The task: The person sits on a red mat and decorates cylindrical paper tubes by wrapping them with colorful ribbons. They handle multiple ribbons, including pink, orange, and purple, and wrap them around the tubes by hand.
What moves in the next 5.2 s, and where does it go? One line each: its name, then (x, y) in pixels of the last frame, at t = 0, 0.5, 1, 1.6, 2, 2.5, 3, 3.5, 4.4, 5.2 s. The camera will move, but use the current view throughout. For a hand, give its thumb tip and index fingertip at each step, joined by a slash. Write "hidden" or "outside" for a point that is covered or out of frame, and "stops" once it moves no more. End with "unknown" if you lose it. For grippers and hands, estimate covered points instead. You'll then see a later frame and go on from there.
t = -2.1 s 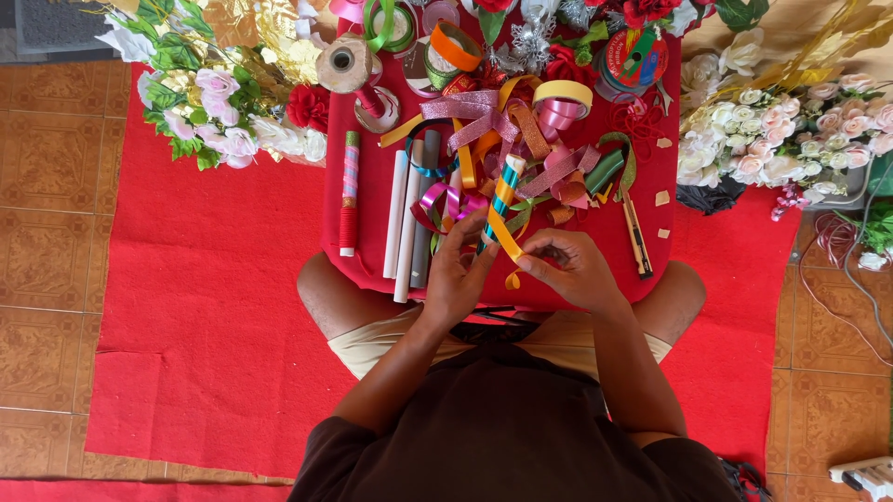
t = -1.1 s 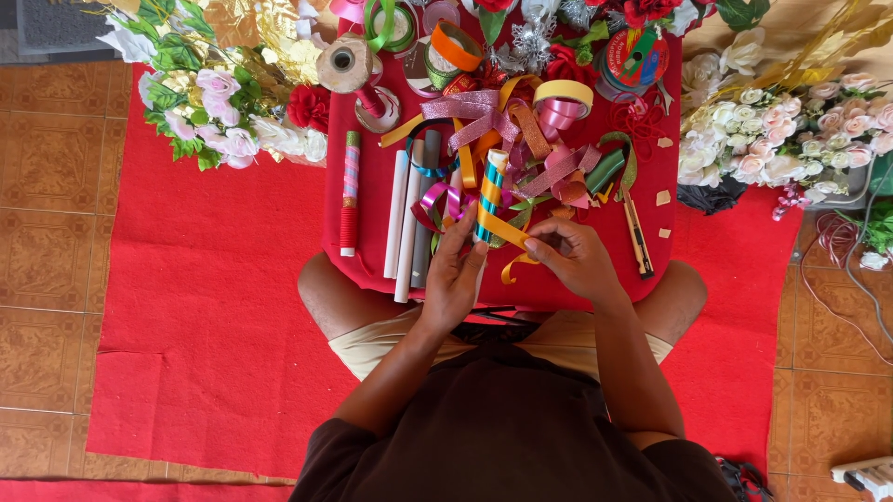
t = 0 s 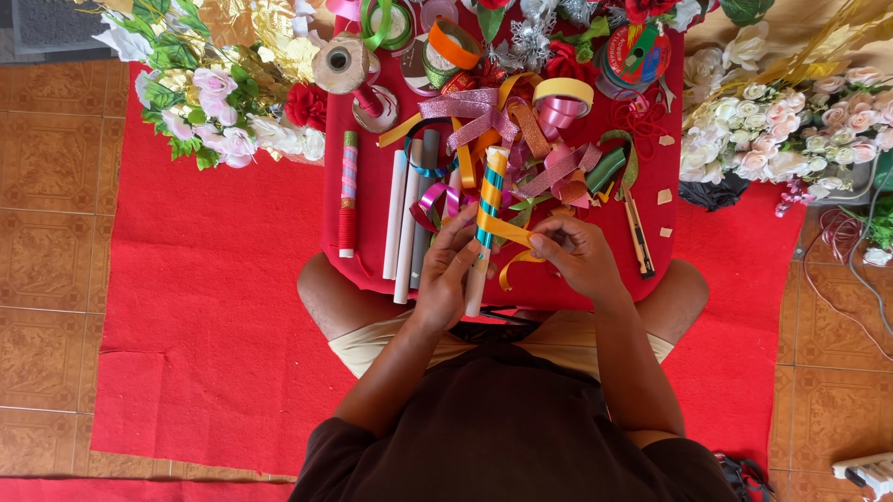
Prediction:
paper tube with teal and orange stripes: (486, 229) (485, 229) (485, 229) (486, 232) (494, 232) (492, 226) (491, 225) (494, 220) (493, 214) (504, 215)
left hand: (475, 245)/(472, 206) (475, 245)/(473, 206) (482, 246)/(474, 206) (489, 250)/(477, 204) (492, 249)/(491, 213) (483, 242)/(487, 216) (494, 249)/(489, 218) (499, 249)/(487, 213) (495, 246)/(483, 210) (495, 244)/(495, 219)
right hand: (530, 241)/(529, 237) (531, 241)/(529, 239) (528, 244)/(527, 241) (519, 247)/(521, 243) (519, 247)/(521, 245) (515, 255)/(517, 252) stops

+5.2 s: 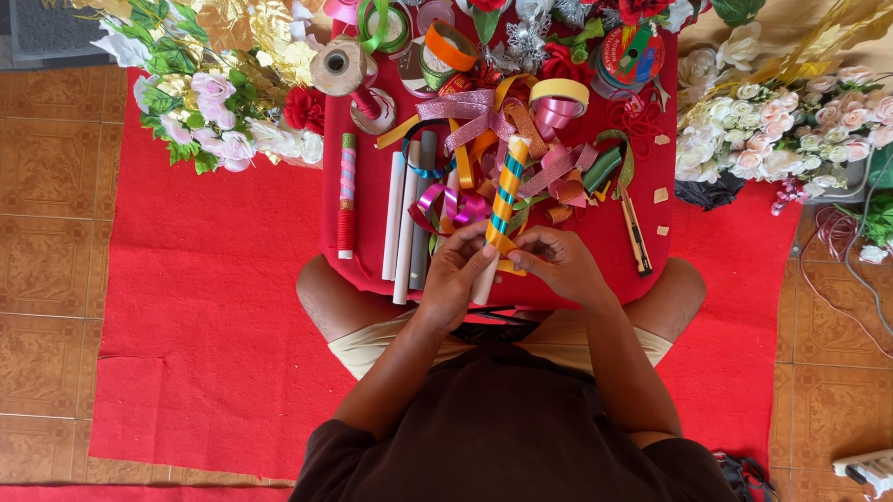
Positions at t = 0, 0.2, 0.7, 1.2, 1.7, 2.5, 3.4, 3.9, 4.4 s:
paper tube with teal and orange stripes: (500, 218) (500, 219) (503, 216) (507, 213) (504, 212) (508, 205) (505, 203) (494, 202) (506, 200)
left hand: (491, 246)/(490, 222) (489, 249)/(494, 229) (495, 253)/(498, 234) (500, 257)/(498, 229) (500, 261)/(500, 232) (500, 259)/(500, 231) (496, 259)/(495, 233) (493, 254)/(500, 233) (490, 249)/(508, 234)

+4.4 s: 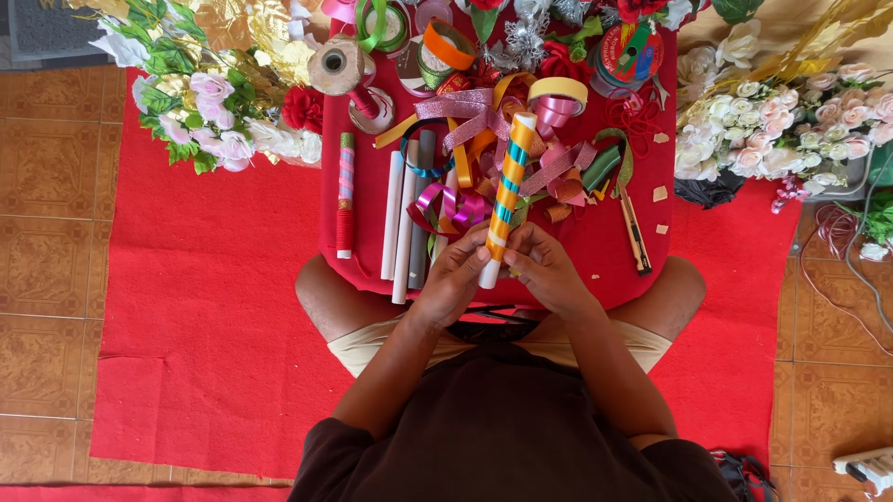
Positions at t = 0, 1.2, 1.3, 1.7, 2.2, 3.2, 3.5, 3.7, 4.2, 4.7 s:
paper tube with teal and orange stripes: (505, 199) (464, 215) (463, 216) (462, 219) (446, 210) (494, 230) (489, 263) (492, 274) (495, 277) (441, 208)
orange satin ribbon: (498, 233) (479, 239) (478, 239) (486, 247) (475, 233) (514, 248) (506, 269) (516, 282) (516, 283) (461, 210)
left hand: (489, 249)/(506, 234) (485, 238)/(474, 224) (484, 236)/(475, 222) (478, 233)/(473, 220) (462, 219)/(451, 213) (479, 255)/(479, 256) (488, 283)/(494, 268) (497, 288)/(504, 274) (503, 287)/(509, 274) (451, 218)/(443, 193)
right hand: (503, 253)/(510, 249) (499, 259)/(505, 254) (499, 260)/(505, 254) (511, 253)/(519, 246) (564, 227)/(539, 222) (536, 262)/(525, 243) (537, 278)/(521, 262) (539, 285)/(521, 270) (539, 283)/(520, 271) (606, 229)/(591, 225)

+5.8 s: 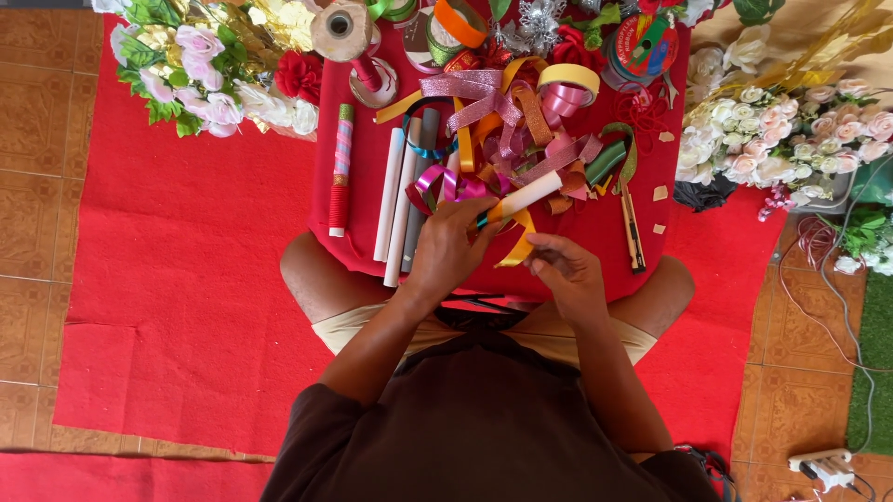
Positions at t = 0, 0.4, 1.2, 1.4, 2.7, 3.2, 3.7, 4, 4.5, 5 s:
paper tube with teal and orange stripes: (495, 215) (490, 222) (488, 227) (490, 231) (508, 264) (503, 253) (493, 248) (495, 253) (488, 259) (486, 262)
orange satin ribbon: (519, 223) (517, 227) (517, 233) (516, 235) (545, 260) (539, 247) (516, 240) (517, 245) (509, 251) (506, 252)
left hand: (498, 224)/(495, 198) (492, 233)/(489, 210) (491, 237)/(491, 213) (492, 242)/(494, 217) (516, 266)/(527, 260) (505, 254)/(532, 245) (502, 258)/(512, 226) (502, 264)/(517, 229) (503, 263)/(513, 236) (509, 259)/(514, 240)
right hand: (531, 264)/(532, 239) (535, 254)/(542, 255) (532, 275)/(533, 250) (531, 277)/(528, 242) (564, 220)/(565, 229) (580, 211)/(566, 224) (548, 243)/(562, 198) (547, 245)/(555, 216) (540, 250)/(545, 223) (533, 252)/(537, 226)

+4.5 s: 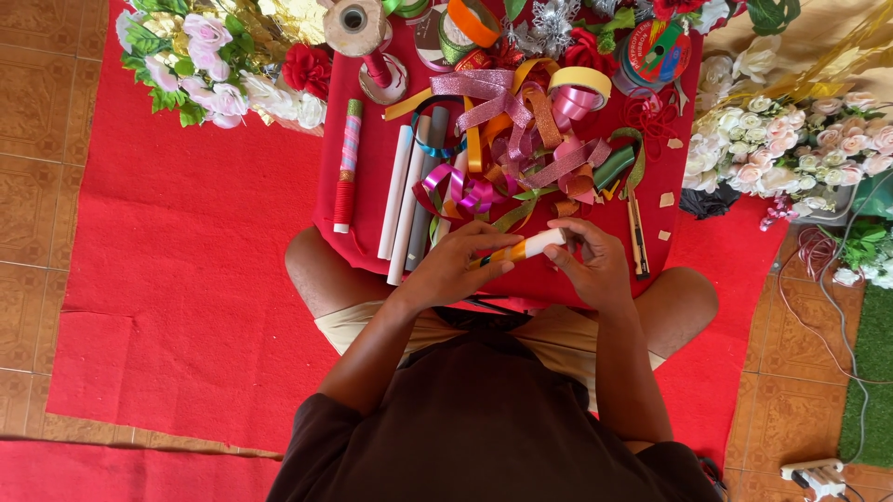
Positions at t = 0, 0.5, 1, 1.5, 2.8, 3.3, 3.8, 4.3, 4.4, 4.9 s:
paper tube with teal and orange stripes: (495, 259) (493, 263) (494, 257) (482, 252) (472, 257) (473, 260) (473, 257) (472, 255) stops
left hand: (510, 264)/(521, 237) (517, 260)/(522, 241) (514, 249)/(515, 237) (507, 241)/(508, 228) (509, 253)/(512, 234) (512, 259)/(516, 239) (515, 252)/(514, 237) (516, 250)/(514, 235) (514, 248)/(514, 236) (508, 240)/(517, 232)
right hand: (548, 252)/(553, 225) (540, 254)/(545, 228) (546, 245)/(557, 206) (546, 247)/(550, 222) (534, 247)/(534, 241) (540, 241)/(543, 237) (542, 236)/(545, 231) (543, 235)/(551, 224) (541, 236)/(553, 218) (543, 234)/(535, 225)

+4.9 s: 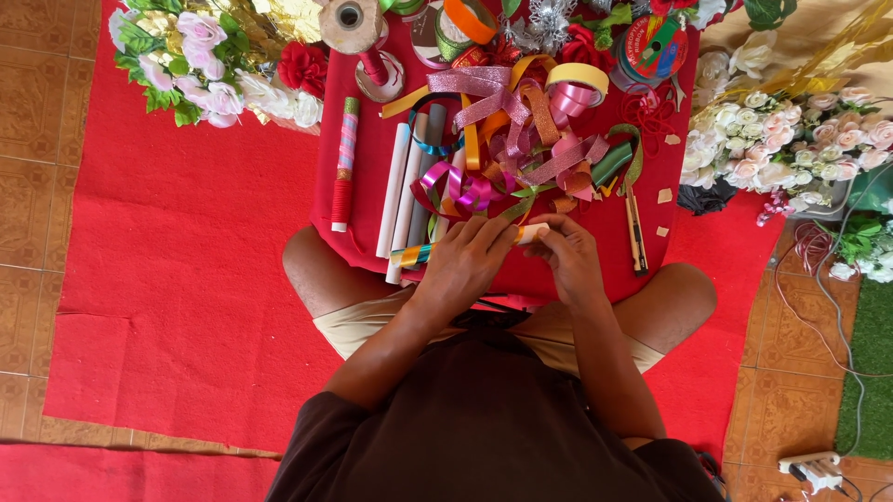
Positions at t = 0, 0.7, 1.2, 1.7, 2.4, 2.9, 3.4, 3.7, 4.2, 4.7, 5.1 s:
paper tube with teal and orange stripes: (470, 245) (484, 208) (482, 202) (470, 205) (466, 201) (461, 202) (458, 200) (459, 200) (468, 208) (539, 237) (593, 226)
orange satin ribbon: (513, 236) (494, 211) (492, 206) (481, 210) (478, 208) (473, 209) (471, 209) (470, 208) (475, 219) (538, 242) (591, 233)
left hand: (506, 237)/(514, 229) (492, 243)/(500, 237) (456, 204)/(453, 171) (445, 192)/(440, 183) (431, 187)/(436, 167) (428, 191)/(434, 171) (433, 186)/(428, 178) (438, 183)/(425, 179) (476, 194)/(452, 187) (481, 207)/(495, 213) (537, 254)/(538, 241)
right hand: (540, 231)/(532, 222) (553, 226)/(547, 216) (554, 227)/(546, 217) (560, 225)/(529, 227) (517, 251)/(540, 227) (518, 250)/(531, 240) (516, 252)/(532, 237) (514, 252)/(530, 223) (495, 268)/(497, 240) (539, 282)/(531, 268) (577, 268)/(577, 260)

